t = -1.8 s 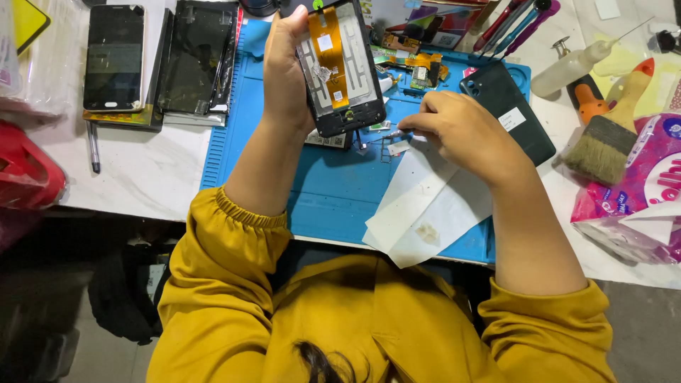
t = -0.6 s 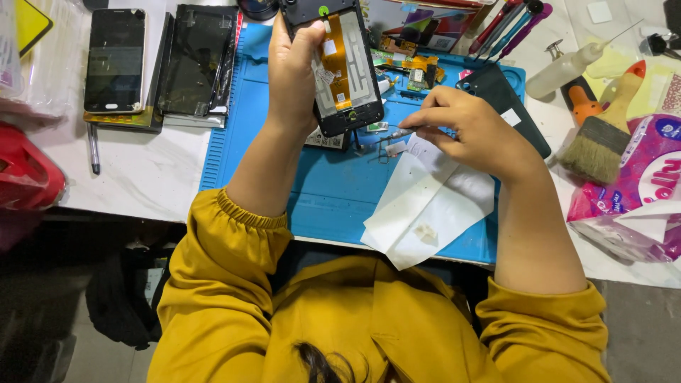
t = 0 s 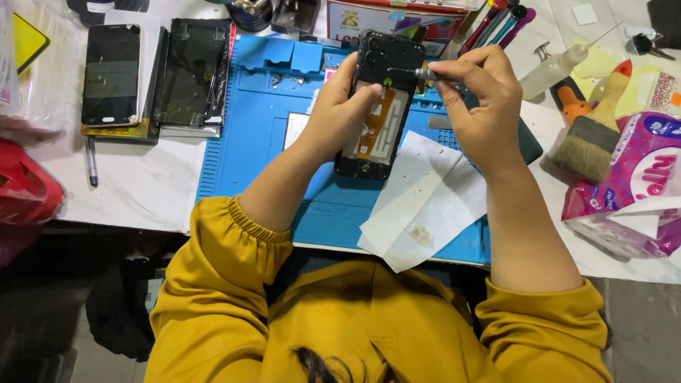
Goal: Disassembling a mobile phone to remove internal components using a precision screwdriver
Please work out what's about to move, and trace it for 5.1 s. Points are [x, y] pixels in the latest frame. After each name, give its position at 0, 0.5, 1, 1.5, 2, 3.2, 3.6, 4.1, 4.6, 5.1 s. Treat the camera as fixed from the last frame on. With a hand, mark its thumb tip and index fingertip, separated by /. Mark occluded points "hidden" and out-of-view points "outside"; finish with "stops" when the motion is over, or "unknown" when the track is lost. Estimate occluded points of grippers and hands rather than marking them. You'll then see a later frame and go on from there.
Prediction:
opened black phone with orange flex cable: [379, 105] [374, 104] [373, 104] [375, 106] [372, 107] [371, 103] stops
left hand: [377, 87]/[383, 72] [373, 81]/[376, 64] [373, 80]/[375, 62] [378, 80]/[378, 64] [376, 80]/[378, 67] [372, 83]/[374, 69] [369, 75]/[369, 57] [363, 64]/[369, 63] [365, 67]/[367, 66] [365, 67]/[367, 69]
right hand: [440, 76]/[432, 64] [438, 77]/[429, 70] [434, 80]/[426, 71] [433, 80]/[426, 71] [433, 79]/[425, 72] [432, 78]/[425, 72] [437, 77]/[426, 73] [435, 79]/[424, 73] [450, 93]/[420, 74] [438, 84]/[415, 77]

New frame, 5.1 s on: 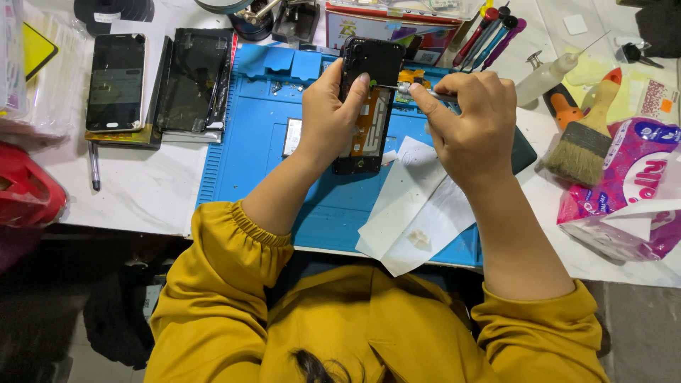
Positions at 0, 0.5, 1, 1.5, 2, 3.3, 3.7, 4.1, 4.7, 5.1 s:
opened black phone with orange flex cable: [367, 105] [373, 96] [377, 63] [382, 72] [386, 74] [396, 76] [382, 88] [374, 105] [335, 77] [337, 88]
precision screwdriver: [424, 93] [423, 93] [418, 107] [414, 112] [417, 115] [417, 115] [420, 132] [445, 115] [410, 119] [402, 153]
left hand: [363, 76]/[365, 77] [369, 79]/[360, 80] [372, 83]/[361, 86] [378, 85]/[370, 80] [381, 90]/[377, 84] [387, 91]/[386, 81] [371, 88]/[373, 84] [370, 74]/[379, 63] [329, 47]/[324, 32] [313, 45]/[315, 37]
right hand: [434, 91]/[412, 85] [429, 108]/[410, 95] [415, 113]/[425, 102] [403, 114]/[410, 104] [405, 115]/[417, 115] [411, 112]/[415, 120] [408, 111]/[410, 125] [442, 87]/[434, 97] [407, 127]/[403, 123] [400, 160]/[394, 152]

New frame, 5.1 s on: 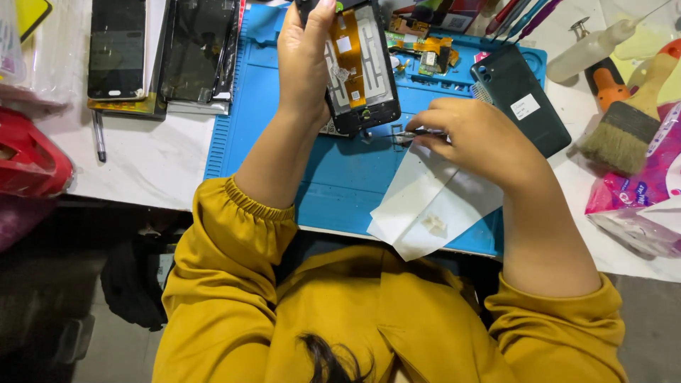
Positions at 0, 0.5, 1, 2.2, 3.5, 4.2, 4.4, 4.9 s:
opened black phone with orange flex cable: [353, 59] [349, 61] [348, 58] [351, 59] [396, 108] [393, 110] stops
precision screwdriver: [421, 133] [430, 137] [437, 128] [426, 119] [462, 65] [457, 65] stops
left hand: [328, 6]/outside [314, 1]/outside [310, 3]/outside [320, 6]/outside [405, 68]/[406, 64] [404, 68]/[404, 67] [406, 70]/[404, 72] [405, 71]/[404, 73]
right hand: [418, 141]/[412, 132] [426, 147]/[420, 139] [436, 135]/[432, 127] [425, 123]/[420, 115] [464, 66]/[458, 46] [463, 65]/[453, 51] stops

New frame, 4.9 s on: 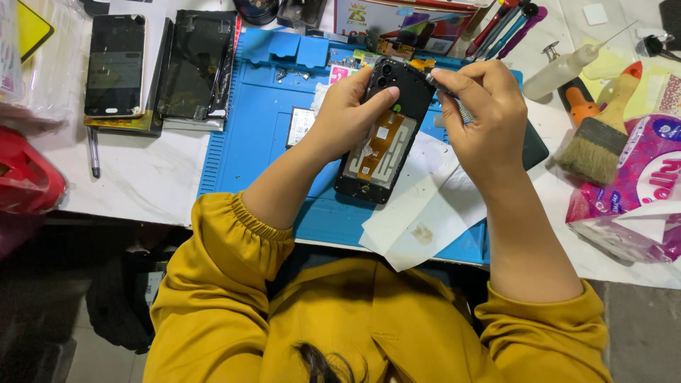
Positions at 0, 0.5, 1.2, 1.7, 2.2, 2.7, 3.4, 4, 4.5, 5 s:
opened black phone with orange flex cable: [383, 130] [383, 130] [382, 129] [385, 130] [377, 132] [379, 132] [378, 131] [378, 131] [386, 126] [397, 90]
precision screwdriver: [441, 85] [441, 85] [440, 86] [434, 91] [430, 94] [438, 92] [430, 92] [431, 92] [437, 95] [450, 116]
left hand: [395, 92]/[394, 93] [395, 90]/[393, 93] [395, 89]/[393, 91] [391, 78]/[394, 90] [389, 72]/[390, 92] [389, 73]/[392, 89] [383, 69]/[390, 88] [386, 78]/[394, 85] [394, 90]/[392, 85] [398, 99]/[385, 96]
right hand: [447, 87]/[437, 73] [449, 87]/[437, 74] [448, 89]/[436, 75] [444, 91]/[430, 81] [443, 92]/[423, 86] [447, 95]/[433, 81] [438, 94]/[423, 83] [443, 92]/[422, 82] [451, 96]/[431, 83] [456, 114]/[437, 102]

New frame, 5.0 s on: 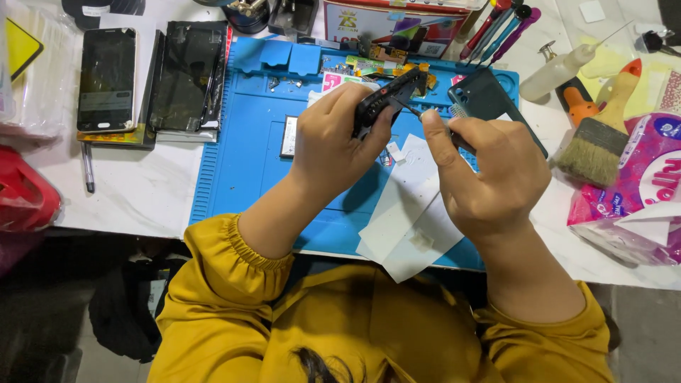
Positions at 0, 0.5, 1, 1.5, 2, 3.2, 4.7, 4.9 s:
opened black phone with orange flex cable: [387, 100] [388, 97] [392, 98] [389, 96] [390, 96] [422, 151] [315, 80] [321, 83]
precision screwdriver: [441, 127] [432, 125] [431, 126] [434, 129] [431, 125] [487, 148] [417, 137] [410, 146]
left hand: [388, 109]/[376, 107] [387, 105]/[374, 99] [394, 109]/[378, 102] [392, 111]/[376, 100] [391, 109]/[376, 100] [423, 156]/[408, 148] [287, 44]/[281, 37] [294, 47]/[285, 35]
right hand: [447, 124]/[428, 113] [436, 133]/[446, 126] [431, 128]/[432, 136] [409, 134]/[438, 119] [420, 124]/[434, 123] [440, 145]/[448, 123] [413, 145]/[405, 131] [401, 168]/[403, 146]

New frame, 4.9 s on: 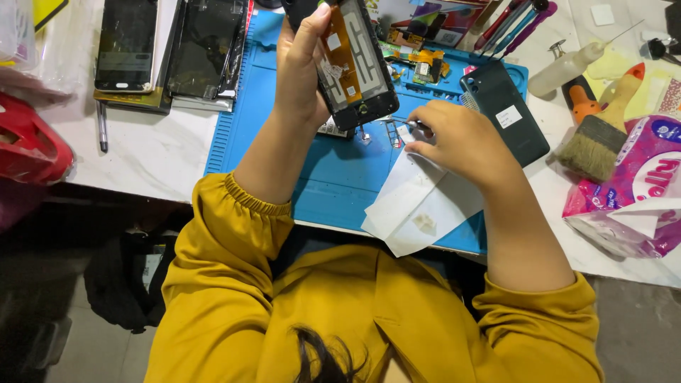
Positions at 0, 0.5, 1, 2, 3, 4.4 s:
opened black phone with orange flex cable: [344, 53] [345, 53] [344, 56] [350, 57] [390, 95] [387, 87]
precision screwdriver: [421, 127] [436, 105] [439, 94] [431, 130] [448, 92] [446, 93]
small silver metal plate: [405, 133] [429, 105] [436, 97] hidden hidden hidden
left hand: [323, 14]/[313, 2] [323, 14]/[314, 1] [324, 13]/[319, 4] [332, 17]/[326, 8] [412, 80]/[411, 78] [412, 85]/[405, 79]
right hand: [410, 147]/[414, 127] [431, 109]/[432, 109] [431, 101]/[429, 80] [429, 135]/[420, 129] [438, 93]/[430, 78] [443, 96]/[431, 83]

